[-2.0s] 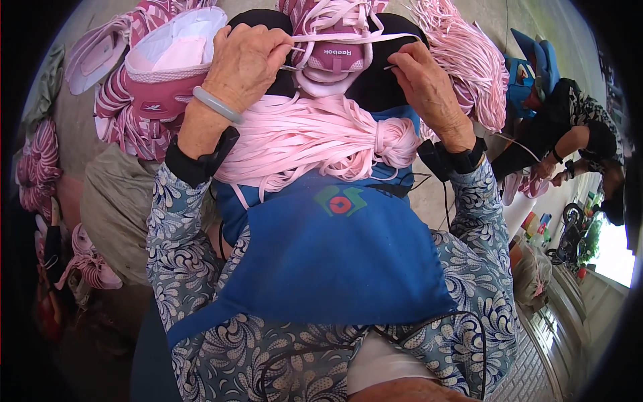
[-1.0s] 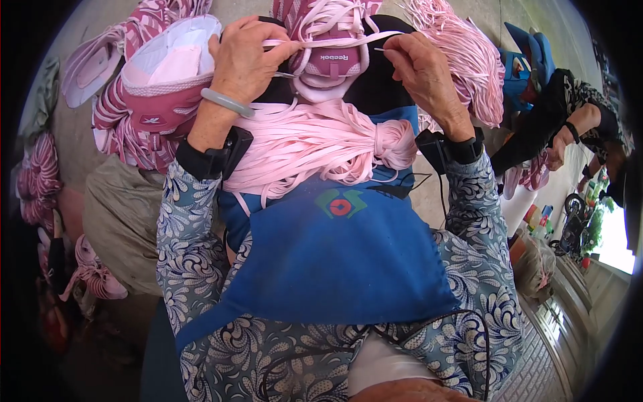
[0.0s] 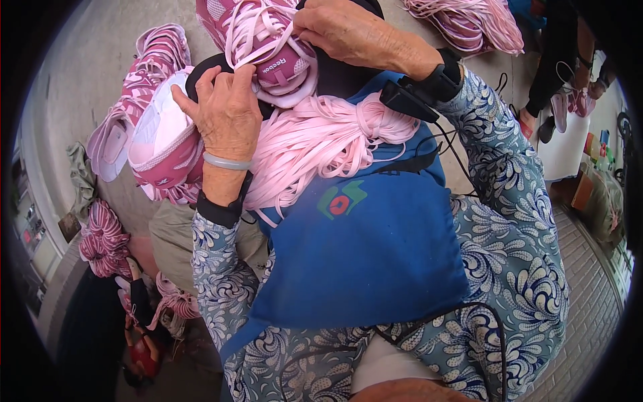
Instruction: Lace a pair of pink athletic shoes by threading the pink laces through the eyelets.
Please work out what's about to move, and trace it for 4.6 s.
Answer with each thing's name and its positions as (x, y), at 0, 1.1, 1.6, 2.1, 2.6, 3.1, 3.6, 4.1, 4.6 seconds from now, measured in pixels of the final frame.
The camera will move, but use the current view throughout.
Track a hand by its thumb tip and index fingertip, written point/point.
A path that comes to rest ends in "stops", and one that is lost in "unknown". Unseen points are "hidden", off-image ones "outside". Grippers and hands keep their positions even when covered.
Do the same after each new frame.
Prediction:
pink Reebok shoe upper: (267, 48) (271, 33) (268, 38) (266, 33) (254, 31) (176, 69) (155, 140) stops
pink shoelace: (261, 36) (266, 23) (264, 34) (271, 40) (251, 51) (113, 89) hidden hidden hidden
pink Reebok shoe upper: hidden hidden hidden hidden hidden (282, 28) (259, 18) (265, 30) (266, 33)
left hand: (245, 82)/(252, 71) (292, 42)/(287, 42) (192, 25)/(196, 27) (327, 101)/(314, 83) (322, 73)/(318, 91) (119, 87)/(139, 61) (144, 162)/(140, 160) (232, 127)/(214, 125) (279, 61)/(250, 12)
right hand: (307, 35)/(313, 31) (314, 36)/(314, 30) (299, 19)/outside (255, 7)/outside outside (244, 29)/(236, 25) (263, 80)/(241, 65) (289, 26)/(293, 14) (293, 31)/(292, 20)

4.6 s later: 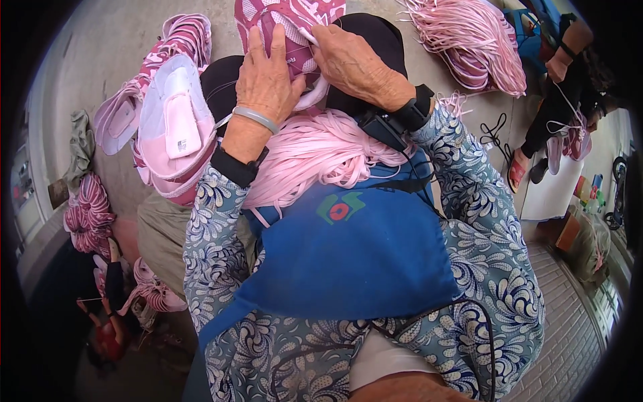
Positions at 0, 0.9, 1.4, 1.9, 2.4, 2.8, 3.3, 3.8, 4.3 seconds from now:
pink Reebok shoe upper: (289, 45) (279, 56) (265, 73) (270, 79) (276, 89) (276, 89) (276, 89) (289, 81) (304, 79)
stack of pink shoe uppers: (327, 10) (327, 10) (320, 5) (321, 6) outside outside outside (333, 72) hidden
left hand: (298, 73)/(283, 23) (225, 27)/(225, 37) (241, 31)/(250, 39) (251, 23)/(256, 27) (241, 34)/(250, 25) (273, 53)/(269, 27) (297, 33)/(280, 5) (303, 5)/(309, 6) (284, 103)/(297, 39)
right hand: (318, 49)/(318, 38) (327, 75)/(323, 58) (331, 110)/(320, 74) (332, 108)/(327, 82) (325, 29)/(327, 40) (304, 26)/(314, 15) (317, 10)/(324, 9) (286, 46)/(296, 16) (293, 5)/outside

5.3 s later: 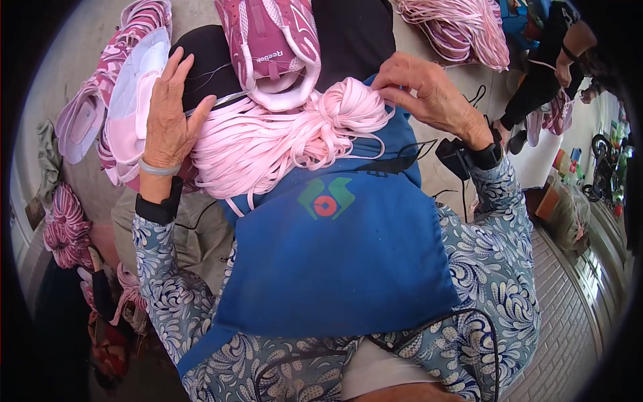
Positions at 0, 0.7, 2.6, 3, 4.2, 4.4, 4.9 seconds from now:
pink shoelace: hidden hidden (433, 12) (287, 13) (238, 59) (241, 60) (248, 59)
left hand: (213, 94)/(198, 54) (347, 115)/(342, 78) outside (103, 105)/(121, 99) (137, 157)/(161, 135) (225, 169)/(227, 151) (181, 91)/(172, 106)
right hand: (387, 91)/(382, 83) (380, 91)/(375, 82) (522, 56)/(518, 63) outside (358, 16)/(358, 2) (359, 13)/(357, 4) (388, 19)/(382, 14)

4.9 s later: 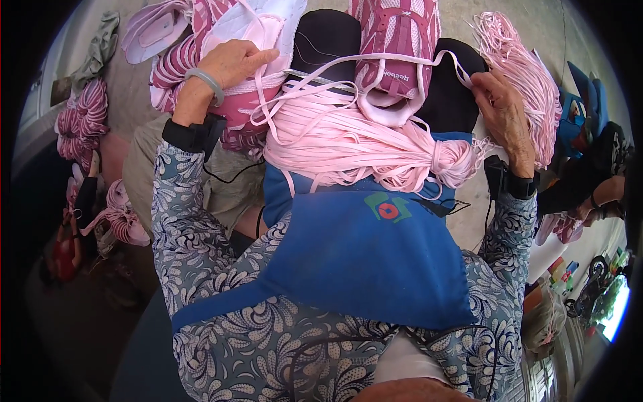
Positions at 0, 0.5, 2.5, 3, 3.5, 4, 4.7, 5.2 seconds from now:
pink Reebok shoe upper: (395, 58) (395, 58) (395, 58) (395, 58) (394, 62) (394, 64) (394, 59) (411, 62)
pink shoelace: (347, 58) (342, 60) (401, 57) (412, 61) (396, 61) (392, 68) (391, 73) (405, 79)
left hand: (267, 52)/(249, 61) (268, 62)/(262, 63) (351, 16)/(360, 8) (380, 84)/(370, 64) (383, 45)/(361, 32) (394, 29)/(375, 31) (397, 35)/(378, 36) (405, 39)/(393, 41)
right hand: (479, 87)/(476, 80) (482, 74)/(478, 72) (466, 71)/(458, 57) (485, 65)/(475, 59) (421, 27)/(422, 26) (424, 29)/(427, 30) (422, 32)/(427, 35) (431, 43)/(430, 42)

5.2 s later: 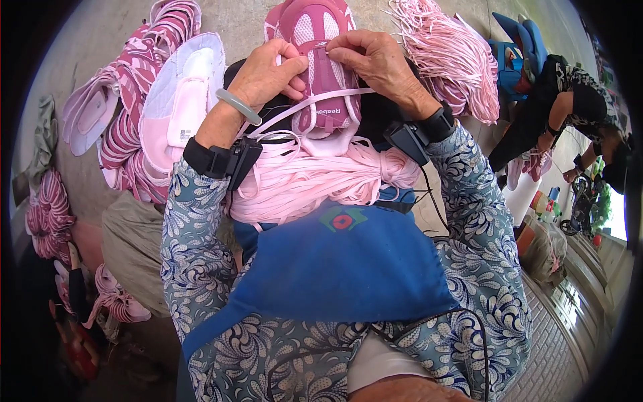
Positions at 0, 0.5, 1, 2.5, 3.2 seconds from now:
pink Reebok shoe upper: (321, 78) (317, 81) (315, 75) (312, 71) (318, 60)
pink shoelace: (321, 95) (315, 95) (310, 94) (291, 99) (252, 40)
left hand: (310, 58)/(301, 62) (305, 58)/(296, 61) (289, 49)/(283, 44) (269, 54)/(277, 60) unknown
right hand: (336, 52)/(337, 51) (331, 45)/(334, 46) (321, 49)/(322, 36) (273, 53)/(270, 50) (285, 53)/(299, 34)

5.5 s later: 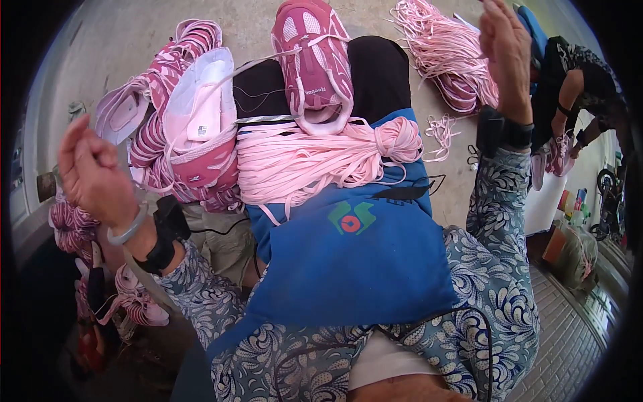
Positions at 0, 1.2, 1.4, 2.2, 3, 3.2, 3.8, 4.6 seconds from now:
pink Reebok shoe upper: (313, 68) (319, 47) (321, 53) (312, 65) (317, 69) stops
pink shoelace: (301, 45) (281, 38) (277, 35) (299, 39) (295, 36) (303, 38) stops
left hand: (86, 134)/(86, 116) (267, 41)/(261, 53) (273, 36)/(263, 45) (277, 59)/(277, 62) (287, 38)/(289, 43) (284, 39)/(284, 45) (282, 37)/(282, 43) (286, 35)/(280, 40)
right hand: (498, 10)/(488, 4) (304, 46)/(307, 40) (306, 43)/(310, 38) (351, 47)/(347, 44) (314, 32)/(309, 27) (332, 18)/(326, 16) (337, 31)/(342, 33) (329, 26)/(342, 33)

